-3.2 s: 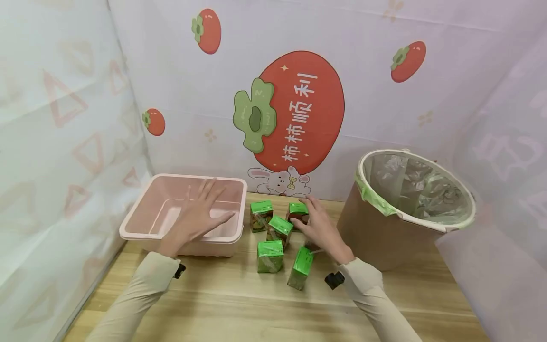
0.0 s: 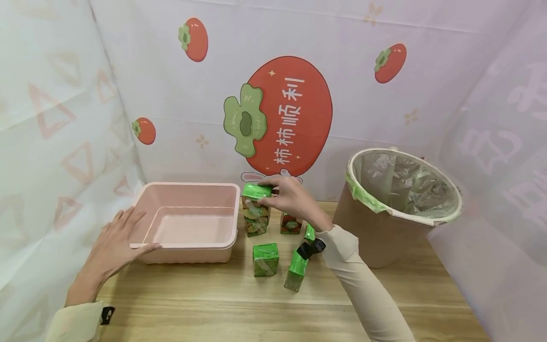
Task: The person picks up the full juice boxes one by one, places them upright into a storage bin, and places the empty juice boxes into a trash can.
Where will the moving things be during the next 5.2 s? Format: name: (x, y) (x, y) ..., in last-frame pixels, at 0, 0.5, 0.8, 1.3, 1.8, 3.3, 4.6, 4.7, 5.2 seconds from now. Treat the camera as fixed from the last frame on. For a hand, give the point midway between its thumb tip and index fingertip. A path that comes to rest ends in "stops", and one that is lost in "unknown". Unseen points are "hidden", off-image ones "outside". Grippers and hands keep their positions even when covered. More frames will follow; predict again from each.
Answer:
green juice box: (256, 200) (230, 204) (217, 208) (206, 218) (201, 227) (201, 235) stops
right hand: (255, 195) (229, 196) (215, 199) (203, 210) (197, 219) (201, 235) (247, 201) (249, 201) (252, 205)

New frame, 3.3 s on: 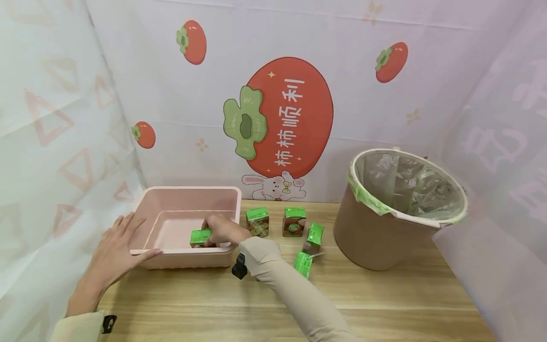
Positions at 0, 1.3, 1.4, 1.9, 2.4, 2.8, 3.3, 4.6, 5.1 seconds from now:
green juice box: (257, 221) (257, 221) (257, 221) (257, 221) (257, 224) (257, 223) (257, 221) (246, 194) (222, 195)
right hand: (202, 239) (248, 204) (250, 204) (254, 208) (254, 216) (254, 218) (254, 216) (242, 183) (219, 184)

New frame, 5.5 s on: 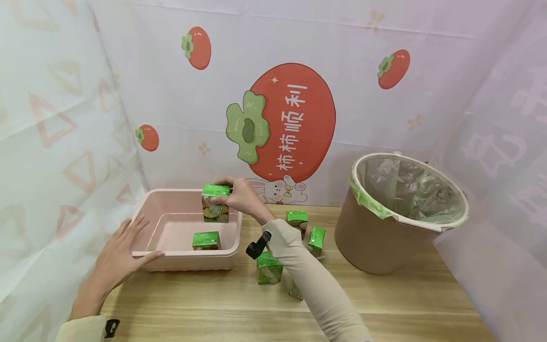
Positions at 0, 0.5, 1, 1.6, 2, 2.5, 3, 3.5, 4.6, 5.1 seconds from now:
green juice box: (215, 203) (214, 215) (213, 223) stops
right hand: (211, 194) (207, 206) (208, 219) (209, 226) (208, 226) (207, 215) (223, 205) (253, 201) (296, 222) (296, 222)

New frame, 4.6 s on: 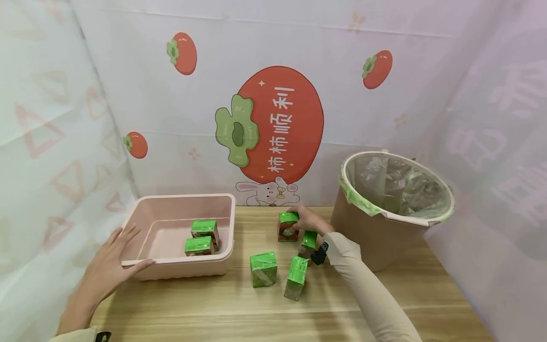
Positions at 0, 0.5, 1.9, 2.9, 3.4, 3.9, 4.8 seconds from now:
green and red juice box: (289, 226) (288, 226) (258, 208) (201, 216) (181, 223) (164, 236) (160, 249)
right hand: (288, 223) (289, 223) (256, 200) (199, 208) (178, 216) (159, 228) (158, 254)

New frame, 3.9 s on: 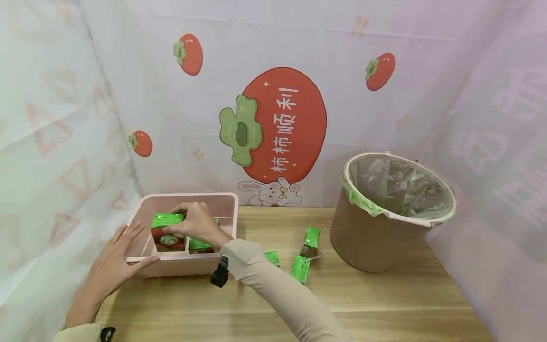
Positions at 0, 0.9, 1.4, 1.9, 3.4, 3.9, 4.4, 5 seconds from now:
green and red juice box: (168, 233) (164, 247) (164, 250) stops
green juice box: (310, 242) (310, 242) (310, 242) (310, 242) (310, 242) (310, 242) (311, 242) (299, 232)
right hand: (163, 226) (162, 251) (163, 255) (162, 252) (271, 228) (308, 234) (309, 239) (297, 224)

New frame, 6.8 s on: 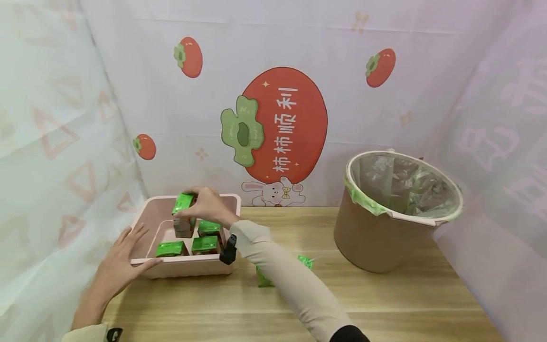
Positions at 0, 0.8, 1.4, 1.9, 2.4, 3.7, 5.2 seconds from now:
green juice box: (184, 215) (179, 230) (181, 234) stops
left hand: (151, 243) (151, 244) (151, 243) (151, 243) (151, 246) (152, 245) (195, 241)
right hand: (175, 207) (172, 228) (175, 233) (174, 227) (195, 219) (359, 191) (441, 199)

